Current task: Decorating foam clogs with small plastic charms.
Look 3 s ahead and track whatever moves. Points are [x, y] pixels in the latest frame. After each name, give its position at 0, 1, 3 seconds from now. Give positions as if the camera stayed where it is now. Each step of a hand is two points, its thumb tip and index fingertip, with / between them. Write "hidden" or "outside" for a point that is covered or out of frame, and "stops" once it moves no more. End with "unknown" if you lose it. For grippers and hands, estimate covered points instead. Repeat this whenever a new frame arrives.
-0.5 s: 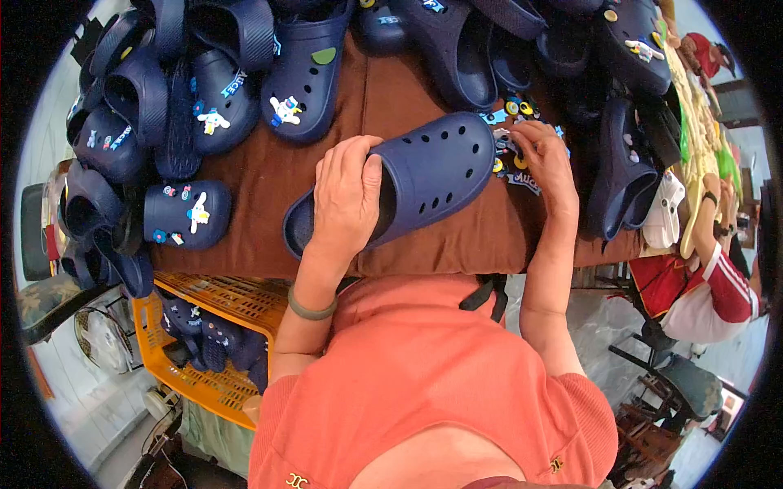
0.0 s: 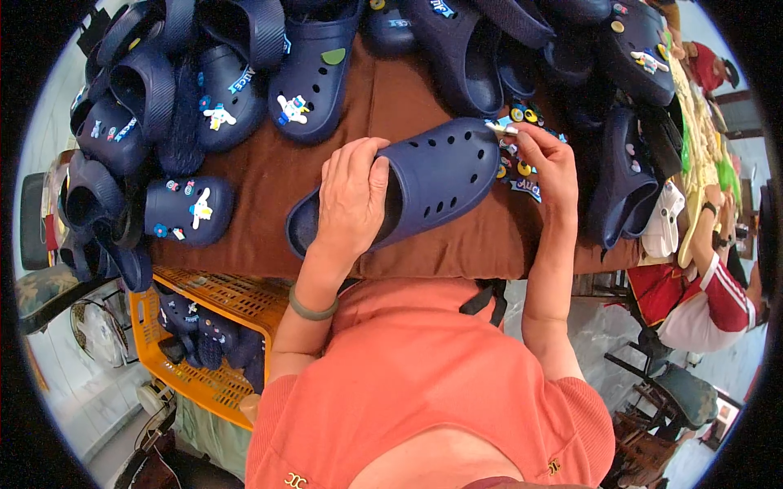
white cartoon dog charm with blue hat: [502, 128] [480, 154] [481, 151]
right hand: [519, 134]/[508, 130] [502, 166]/[487, 150] [509, 172]/[506, 159]

